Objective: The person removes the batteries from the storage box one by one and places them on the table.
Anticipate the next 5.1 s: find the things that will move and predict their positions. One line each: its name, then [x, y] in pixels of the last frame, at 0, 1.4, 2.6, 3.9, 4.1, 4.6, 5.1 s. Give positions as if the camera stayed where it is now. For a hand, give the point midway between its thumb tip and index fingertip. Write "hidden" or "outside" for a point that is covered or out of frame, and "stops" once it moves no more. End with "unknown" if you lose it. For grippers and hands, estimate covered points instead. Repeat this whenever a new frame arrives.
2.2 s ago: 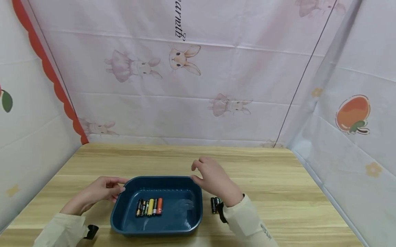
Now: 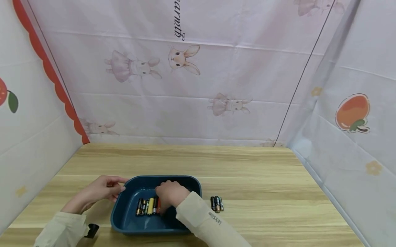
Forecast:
orange battery: [158, 206] [164, 189] [221, 189] [225, 202] stops
right hand: [156, 204] [161, 191] [218, 190] [221, 206] stops

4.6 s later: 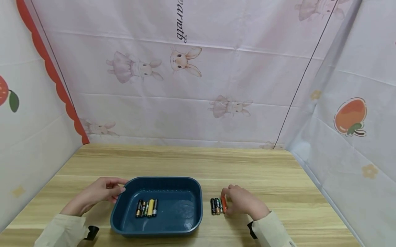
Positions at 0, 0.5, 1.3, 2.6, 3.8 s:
right hand: [221, 207] [221, 207] [219, 201] [149, 190] [151, 209]

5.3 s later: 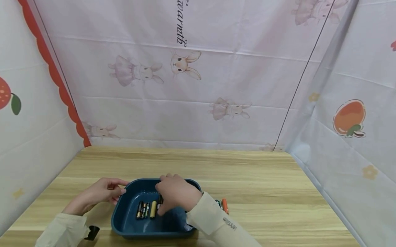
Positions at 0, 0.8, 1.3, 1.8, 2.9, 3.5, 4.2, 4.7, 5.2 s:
black and silver battery: [160, 202] [170, 191] [182, 184] [197, 178] [228, 189] [230, 201] [228, 205] stops
right hand: [157, 205] [168, 194] [180, 186] [194, 182] [226, 190] [229, 202] [225, 207] stops

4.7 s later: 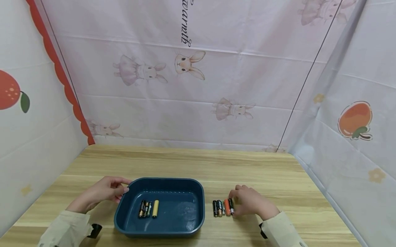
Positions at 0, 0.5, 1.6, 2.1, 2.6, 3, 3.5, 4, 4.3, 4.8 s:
right hand: [229, 208] [229, 208] [189, 177] [166, 178] [148, 186] [144, 190] [146, 193] [151, 200] [153, 204] [154, 208]

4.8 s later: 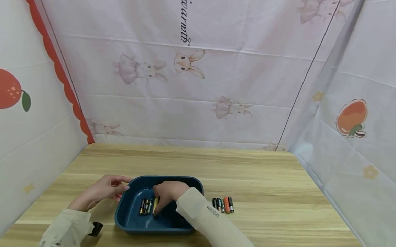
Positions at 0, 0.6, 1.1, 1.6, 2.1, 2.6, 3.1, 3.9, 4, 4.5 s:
yellow battery: [155, 206] [156, 206] [153, 201] [161, 191] [187, 187] [220, 185] [238, 193] [235, 203] stops
right hand: [154, 206] [153, 206] [150, 201] [159, 193] [185, 189] [217, 187] [235, 195] [233, 204] stops

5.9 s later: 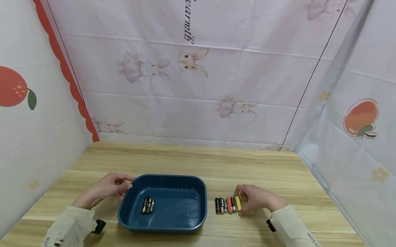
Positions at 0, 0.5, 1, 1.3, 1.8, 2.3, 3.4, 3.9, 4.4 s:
right hand: [234, 205] [235, 205] [233, 204] [232, 205] [233, 205] [233, 205] [198, 178] [169, 173] [146, 175]

